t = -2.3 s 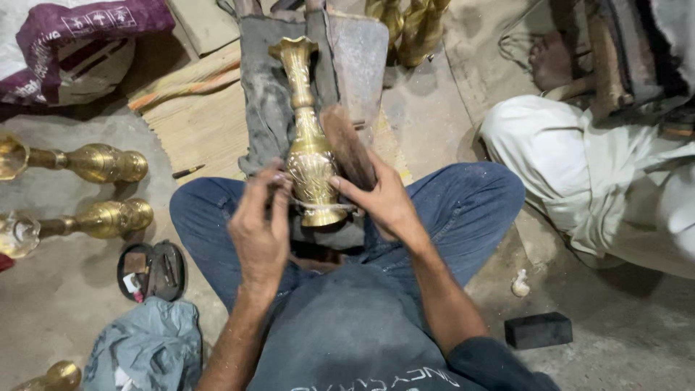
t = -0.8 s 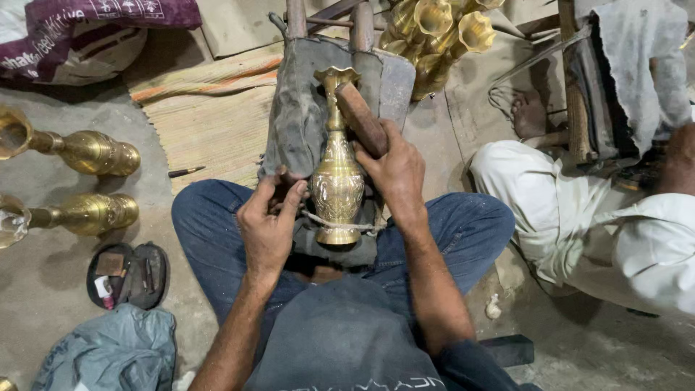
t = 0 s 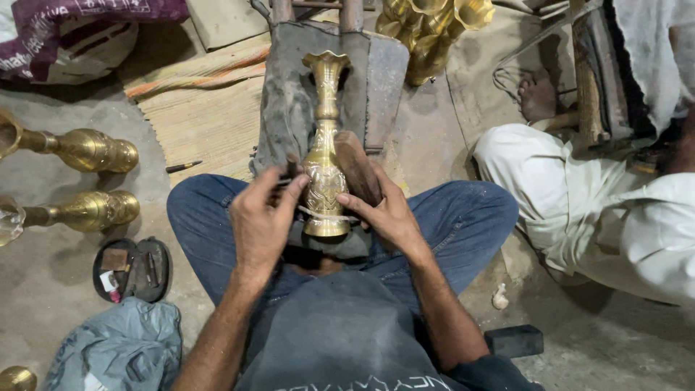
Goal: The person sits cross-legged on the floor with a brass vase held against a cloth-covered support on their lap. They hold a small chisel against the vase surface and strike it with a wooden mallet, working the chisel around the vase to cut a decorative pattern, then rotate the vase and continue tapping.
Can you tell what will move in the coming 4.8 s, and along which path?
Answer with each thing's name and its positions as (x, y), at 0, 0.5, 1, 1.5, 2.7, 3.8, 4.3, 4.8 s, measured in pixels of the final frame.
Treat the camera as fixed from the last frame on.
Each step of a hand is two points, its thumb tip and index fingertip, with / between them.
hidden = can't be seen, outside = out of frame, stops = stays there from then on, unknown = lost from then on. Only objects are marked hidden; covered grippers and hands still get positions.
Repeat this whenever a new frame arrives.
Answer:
engraved brass vase: (325, 152) (366, 149) stops
wooden mallet stick: (361, 174) (405, 130) (415, 139) (442, 125) (450, 147) (464, 161) (503, 158) (493, 157)
small metal chisel: (291, 171) (347, 141) (360, 149) (381, 153) (382, 157) (400, 169) (402, 172) (404, 176)
left hand: (305, 180)/(292, 168) (352, 165)/(351, 134) (360, 169)/(360, 139) (375, 175)/(378, 148) (379, 174)/(383, 146) (392, 187)/(400, 162) (393, 190)/(404, 168) (392, 191)/(404, 169)
right hand: (344, 201)/(360, 163) (400, 160)/(414, 121) (424, 161)/(430, 125) (459, 147)/(471, 119) (464, 155)/(470, 136) (484, 167)/(488, 152) (472, 162)/(495, 161) (469, 172)/(487, 160)

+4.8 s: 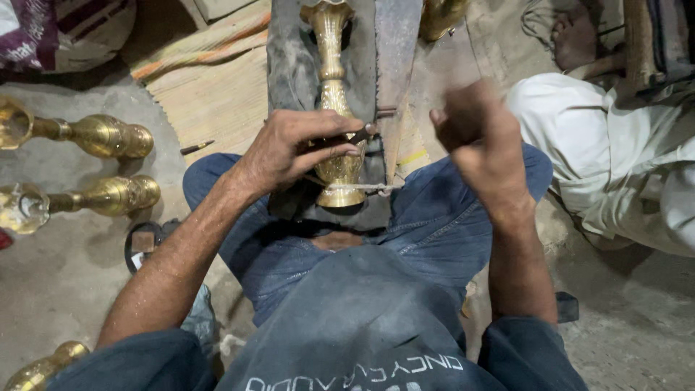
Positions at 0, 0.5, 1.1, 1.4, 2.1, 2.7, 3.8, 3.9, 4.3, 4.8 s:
wooden mallet stick: (462, 103) (447, 126) (475, 115) (442, 136) (440, 138) (468, 114) (312, 21) (309, 8) (309, 36) (339, 44)
small metal chisel: (362, 135) (353, 144) (361, 148) (344, 153) (340, 155) (337, 152) (286, 122) (289, 123) (280, 121) (276, 120)
left hand: (350, 153)/(361, 127) (348, 158)/(359, 137) (344, 165)/(359, 138) (344, 165)/(351, 142) (337, 166)/(346, 143) (328, 166)/(338, 146) (309, 135)/(294, 112) (309, 132)/(293, 110) (299, 137)/(287, 118) (294, 139)/(277, 111)
right hand: (437, 123)/(454, 107) (461, 132)/(463, 113) (448, 123)/(469, 105) (458, 143)/(456, 124) (458, 144)/(454, 123) (429, 134)/(445, 107) (339, 31)/outside (341, 31)/outside (336, 59)/(317, 0) (343, 54)/(344, 16)

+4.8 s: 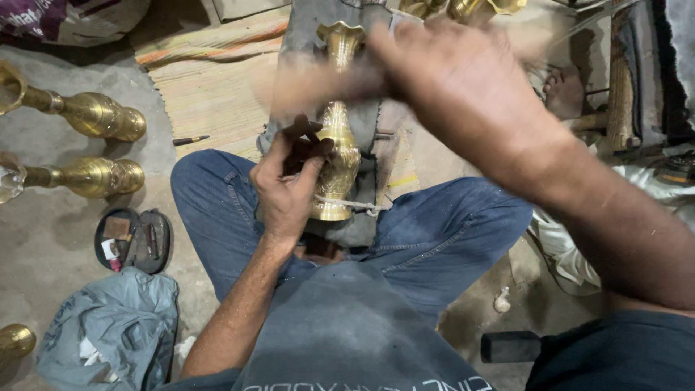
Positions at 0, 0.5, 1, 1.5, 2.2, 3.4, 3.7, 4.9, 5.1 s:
wooden mallet stick: (386, 72) (404, 85) (406, 100) (387, 101) (408, 125) (450, 135) (406, 142) (460, 152) (462, 152)
small metal chisel: (305, 129) (311, 143) (308, 159) (312, 151) (310, 168) hidden hidden hidden hidden
left hand: (319, 150)/(309, 121) (315, 157)/(308, 137) (322, 161)/(315, 146) (328, 164)/(317, 147) (331, 170)/(317, 155) (334, 180)/(320, 164) (337, 175)/(322, 160) (334, 188)/(326, 176) (333, 190)/(321, 172)
right hand: (387, 81)/(396, 48) (413, 76)/(395, 49) (405, 87)/(399, 67) (395, 120)/(404, 82) (423, 127)/(411, 96) (437, 129)/(432, 114) (433, 136)/(435, 119) (444, 141)/(452, 132) (448, 143)/(455, 136)

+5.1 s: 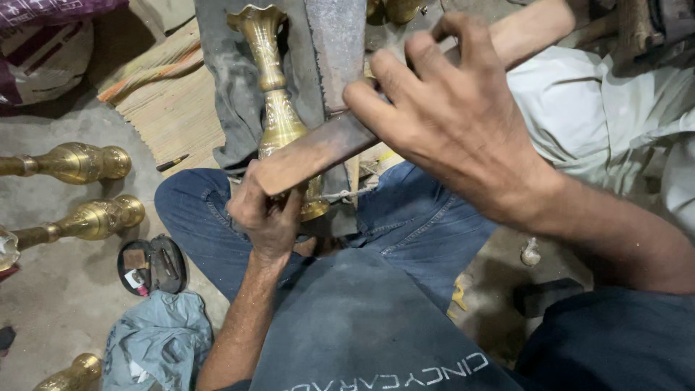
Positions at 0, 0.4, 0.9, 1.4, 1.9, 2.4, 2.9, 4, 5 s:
engraved brass vase: (282, 124) (282, 124) (282, 124) (280, 117) (284, 121) (293, 119) stops
wooden mallet stick: (402, 103) (364, 121) (407, 111) (329, 139) (345, 138) (354, 146) (337, 83) (331, 60) (366, 78)
small metal chisel: hidden hidden hidden (243, 152) (239, 147) (263, 157) (267, 156) (267, 149) (273, 163)
left hand: (300, 176)/(278, 161) (302, 174)/(283, 165) (316, 174)/(290, 162) (252, 155)/(248, 152) (244, 151)/(241, 144) (266, 164)/(260, 149) (293, 163)/(268, 148) (286, 158)/(272, 140) (292, 161)/(276, 149)
right hand: (386, 97)/(386, 86) (385, 97)/(380, 85) (403, 94)/(394, 91) (310, 167)/(337, 122) (324, 161)/(333, 131) (327, 159)/(335, 141) (355, 116)/(348, 71) (343, 60)/(321, 40) (348, 84)/(343, 57)

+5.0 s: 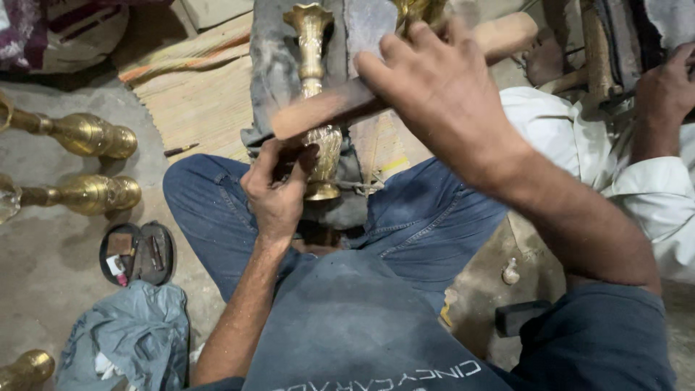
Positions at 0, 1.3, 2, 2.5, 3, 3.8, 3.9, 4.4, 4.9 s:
wooden mallet stick: (393, 80) (409, 101) (416, 105) (393, 118) (388, 123) (333, 140) (333, 140) (392, 142) (412, 124)
small metal chisel: (291, 151) (295, 169) (301, 178) (304, 181) (312, 182) (265, 130) (272, 129) (346, 124) (354, 126)
left hand: (309, 151)/(295, 139) (315, 157)/(301, 147) (324, 165)/(312, 145) (328, 164)/(313, 140) (331, 172)/(320, 160) (281, 141)/(271, 138) (283, 141)/(271, 133) (342, 146)/(348, 117) (346, 150)/(352, 121)
right hand: (376, 84)/(379, 60) (400, 104)/(401, 84) (410, 100)/(411, 88) (408, 106)/(411, 90) (411, 124)/(418, 104) (318, 164)/(344, 127) (317, 163)/(344, 125) (377, 165)/(399, 140) (420, 151)/(434, 118)

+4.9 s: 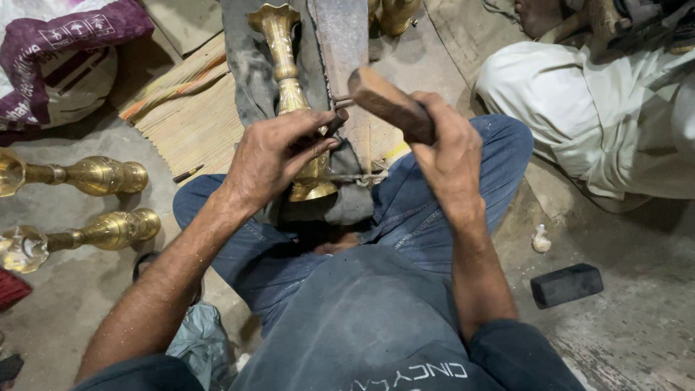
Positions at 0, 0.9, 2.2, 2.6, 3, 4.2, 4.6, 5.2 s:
wooden mallet stick: (397, 109) (411, 102) (420, 89) (399, 97) (403, 118) (397, 130) (371, 100) (343, 132)
small metal chisel: (336, 123) (337, 126) (323, 136) (319, 137) (314, 144) (299, 166) (237, 129) (279, 154)
left hand: (332, 149)/(332, 118) (333, 150)/(333, 121) (317, 158)/(318, 129) (315, 160)/(317, 130) (312, 158)/(309, 133) (307, 171)/(306, 153) (263, 140)/(258, 124) (280, 165)/(271, 147)
right hand: (411, 134)/(418, 98) (409, 126)/(423, 110) (412, 126)/(412, 102) (407, 120)/(412, 97) (413, 126)/(407, 101) (401, 133)/(399, 105) (367, 133)/(382, 96) (323, 155)/(334, 130)

